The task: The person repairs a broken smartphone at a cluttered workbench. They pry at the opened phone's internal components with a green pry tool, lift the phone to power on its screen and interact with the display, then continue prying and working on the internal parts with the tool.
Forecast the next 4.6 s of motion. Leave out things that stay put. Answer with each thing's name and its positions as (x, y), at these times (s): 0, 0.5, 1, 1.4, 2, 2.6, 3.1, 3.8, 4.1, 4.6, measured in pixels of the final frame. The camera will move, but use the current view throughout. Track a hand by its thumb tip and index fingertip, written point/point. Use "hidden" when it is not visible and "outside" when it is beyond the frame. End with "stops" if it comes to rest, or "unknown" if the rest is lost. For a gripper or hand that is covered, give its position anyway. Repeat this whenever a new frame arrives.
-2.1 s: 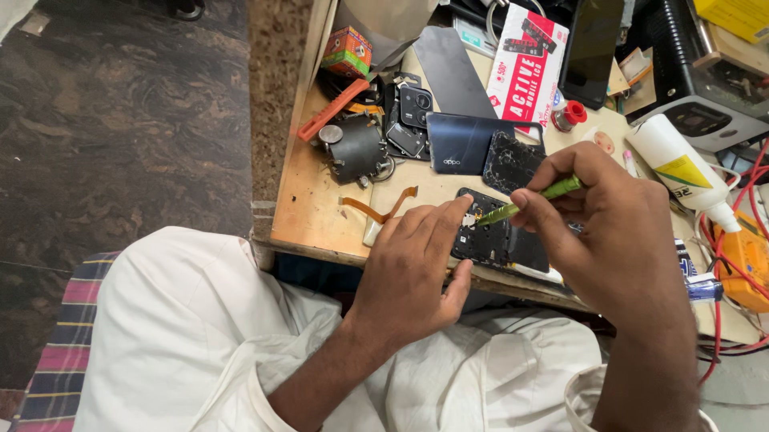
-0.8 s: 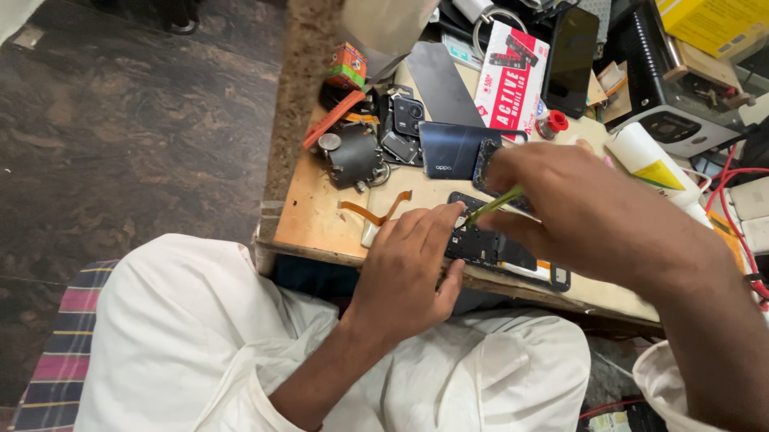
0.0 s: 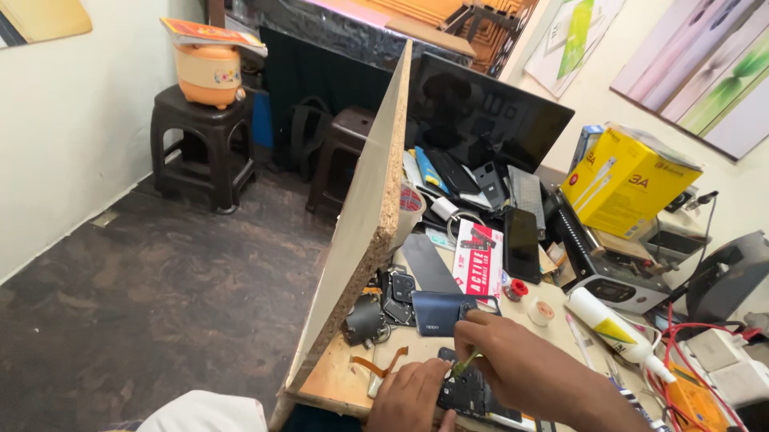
green precision screwdriver: (465, 362) (467, 362) (474, 357) (495, 363) (515, 370) (492, 343) (489, 339) (473, 337) (475, 335) (481, 334)
left hand: (451, 414)/(444, 360) (449, 420)/(441, 367) (449, 422)/(443, 365) (450, 421)/(441, 364) (444, 397)/(441, 381) (421, 379)/(417, 367) (419, 383)/(417, 363) (442, 406)/(425, 344) stops
right hand: (468, 366)/(471, 358) (468, 351)/(468, 329) (468, 367)/(462, 341) (493, 367)/(488, 340) (514, 371)/(516, 345) (491, 346)/(490, 322) (488, 342)/(486, 321) (468, 344)/(474, 338) (475, 327)/(471, 316) (478, 329)/(479, 320)

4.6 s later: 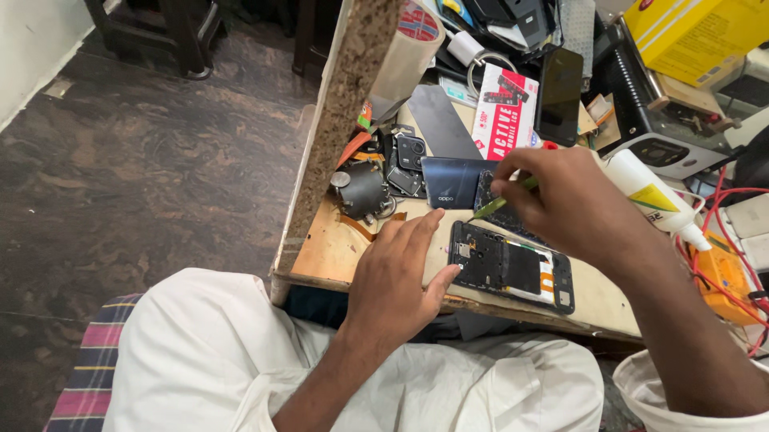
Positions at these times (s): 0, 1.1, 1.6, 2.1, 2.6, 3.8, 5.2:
green precision screwdriver: (502, 199) (499, 205) (500, 199) (506, 200) (528, 241) (502, 211) (508, 200)
left hand: (455, 273)/(437, 210) (453, 273)/(439, 218) (454, 274)/(441, 221) (454, 274)/(440, 226) (458, 277)/(452, 232) (459, 285)/(441, 209) (458, 279)/(446, 217)
right hand: (500, 194)/(502, 183) (487, 194)/(498, 179) (497, 197)/(490, 180) (506, 208)/(502, 189) (532, 247)/(534, 228) (500, 189)/(513, 191) (507, 202)/(521, 196)

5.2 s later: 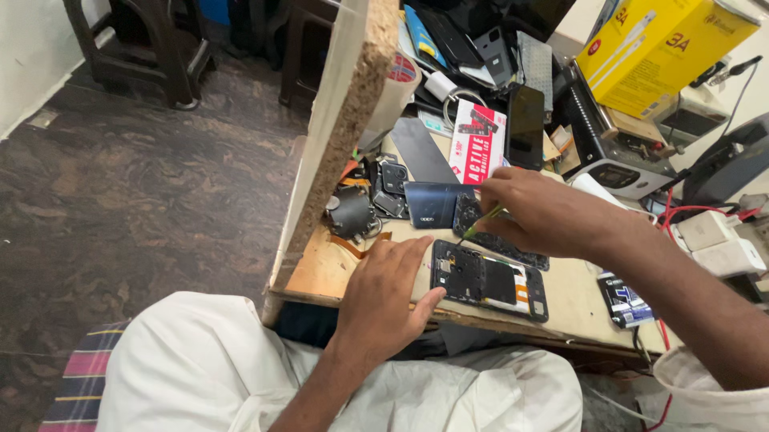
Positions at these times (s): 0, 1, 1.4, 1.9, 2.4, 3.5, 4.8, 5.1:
green precision screwdriver: (483, 221) (472, 228) (477, 231) (472, 229) (455, 229) hidden (467, 228) (468, 222)
left hand: (441, 295)/(428, 238) (437, 289)/(427, 239) (436, 291)/(425, 242) (433, 289)/(424, 246) (465, 236)/(469, 228) (474, 233)/(465, 221) (472, 228)/(481, 218) (471, 225)/(461, 213)
right hand: (482, 223)/(494, 218) (482, 226)/(493, 226) (479, 219)/(507, 226) (466, 223)/(481, 212) (452, 197)/(457, 146) (459, 196)/(464, 153) (461, 190)/(454, 143) (461, 187)/(454, 139)

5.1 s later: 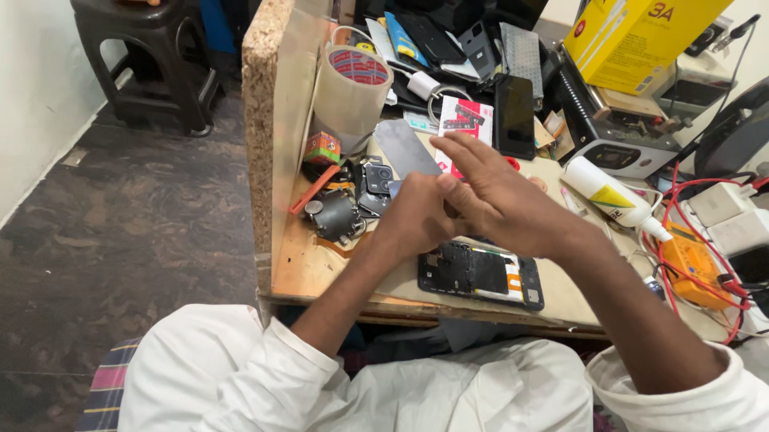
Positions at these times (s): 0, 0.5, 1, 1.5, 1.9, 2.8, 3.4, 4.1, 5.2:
green precision screwdriver: (459, 217) (460, 208) (471, 231) (487, 228) (476, 227) (480, 233) (482, 222) (490, 224) (491, 251)
left hand: (464, 220)/(454, 208) (469, 232)/(447, 211) (441, 305)/(423, 207) (445, 306)/(427, 214) (445, 307)/(427, 215) (448, 306)/(430, 218) (447, 308)/(429, 221) (440, 315)/(423, 229) (443, 322)/(426, 235)
right hand: (440, 182)/(434, 135) (468, 196)/(464, 169) (471, 222)/(502, 226) (486, 220)/(527, 234) (476, 231)/(497, 226) (480, 221)/(516, 229) (478, 233)/(478, 213) (478, 233)/(499, 192) (474, 270)/(504, 223)

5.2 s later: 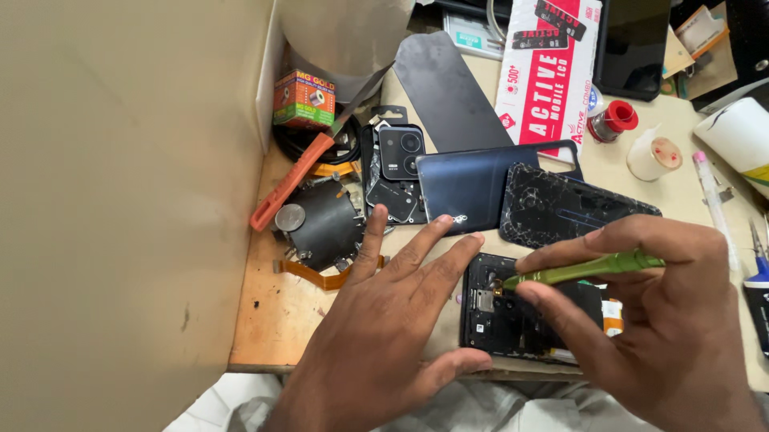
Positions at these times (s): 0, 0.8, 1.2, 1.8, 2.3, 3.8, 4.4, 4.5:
green precision screwdriver: (577, 271) (550, 274) (554, 262) (526, 261) (542, 245) (550, 313) stops
left hand: (488, 368)/(471, 238) (491, 363)/(476, 232) (494, 361)/(474, 232) (489, 351)/(474, 230) (490, 351)/(476, 232) (486, 359)/(472, 234) stops
right hand: (542, 292)/(609, 231) (517, 292)/(573, 249) (534, 272)/(561, 269) (534, 274)/(500, 241) (526, 264)/(520, 231) (548, 329)/(551, 299) (547, 334)/(547, 308) (547, 332)/(548, 308)

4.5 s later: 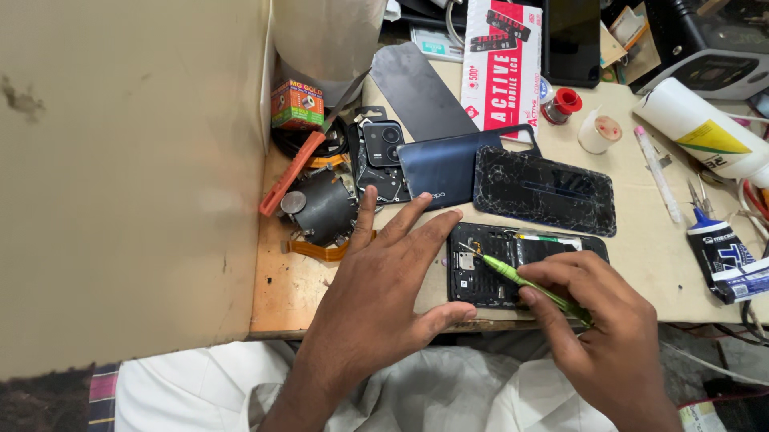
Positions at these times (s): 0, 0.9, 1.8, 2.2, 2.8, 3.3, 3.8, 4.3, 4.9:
green precision screwdriver: (526, 282) (491, 286) (600, 226) (592, 308) (604, 326) (556, 282) (530, 255) (540, 248) (541, 246)
left hand: (476, 321)/(452, 213) (444, 264)/(444, 251) (456, 311)/(447, 217) (469, 341)/(448, 228) (472, 343)/(449, 228) (470, 326)/(457, 213) (473, 309)/(457, 203) (473, 304)/(459, 210) (473, 305)/(460, 217)
right hand: (527, 294)/(525, 273) (507, 302)/(508, 282) (630, 208)/(662, 178) (610, 271)/(615, 247) (635, 315)/(625, 305) (551, 272)/(596, 309) (532, 266)/(548, 252) (537, 265)/(555, 242) (539, 250)/(531, 221)

